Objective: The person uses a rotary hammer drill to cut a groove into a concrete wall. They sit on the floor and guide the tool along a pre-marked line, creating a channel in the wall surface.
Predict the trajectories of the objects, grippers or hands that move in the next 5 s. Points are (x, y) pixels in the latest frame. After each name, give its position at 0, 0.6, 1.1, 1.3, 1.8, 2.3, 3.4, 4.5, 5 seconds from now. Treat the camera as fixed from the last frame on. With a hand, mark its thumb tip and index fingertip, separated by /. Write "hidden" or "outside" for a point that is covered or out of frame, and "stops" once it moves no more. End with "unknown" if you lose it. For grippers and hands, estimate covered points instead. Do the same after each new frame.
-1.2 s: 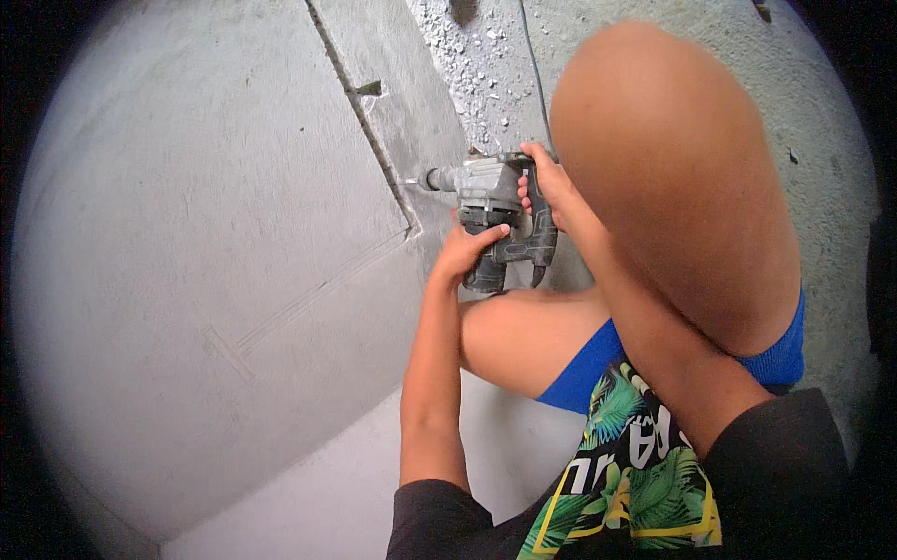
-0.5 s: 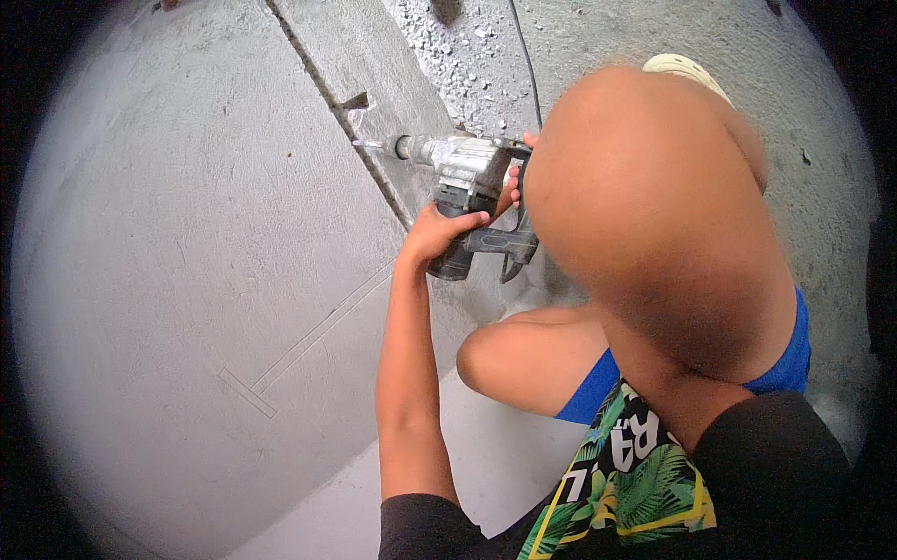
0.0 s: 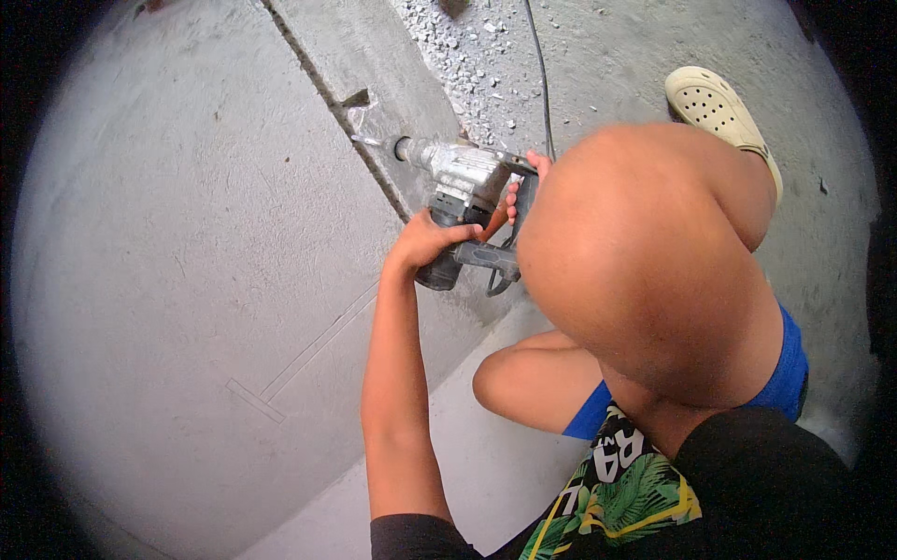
grey and black rotary hammer drill: (462, 192) (446, 188) (414, 180) (418, 180) (423, 181) (432, 188) (423, 232) (457, 406) (466, 377)
left hand: (479, 232)/(464, 219) (461, 226)/(440, 217) (431, 219)/(408, 214) (438, 222)/(411, 215) (452, 218)/(424, 220) (448, 222)/(423, 220) (442, 261)/(442, 246) (473, 417)/(476, 399) (482, 392)/(483, 379)
right hand: (513, 156)/(518, 181) (475, 155)/(491, 168) (425, 173)/(451, 159) (429, 195)/(452, 163) (491, 275)/(494, 196) (472, 172)/(489, 183) (444, 202)/(447, 232) (461, 394)/(472, 396) (480, 357)/(488, 362)

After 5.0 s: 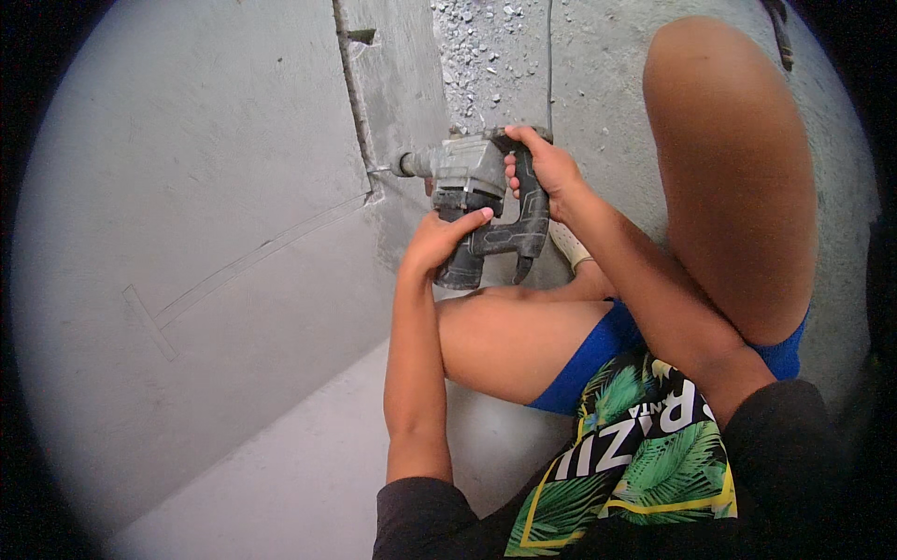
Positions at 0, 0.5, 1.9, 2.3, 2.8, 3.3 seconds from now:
grey and black rotary hammer drill: (468, 185) (472, 184) (446, 212) (432, 227) (452, 213) (451, 191)
left hand: (487, 213)/(480, 215) (496, 208)/(486, 212) (457, 245)/(441, 234) (443, 256)/(427, 243) (467, 243)/(449, 232) (466, 219)/(451, 213)
right hand: (508, 129)/(509, 155) (515, 123)/(514, 149) (495, 183)/(491, 209) (477, 199)/(475, 226) (502, 177)/(500, 203) (501, 155)/(498, 182)

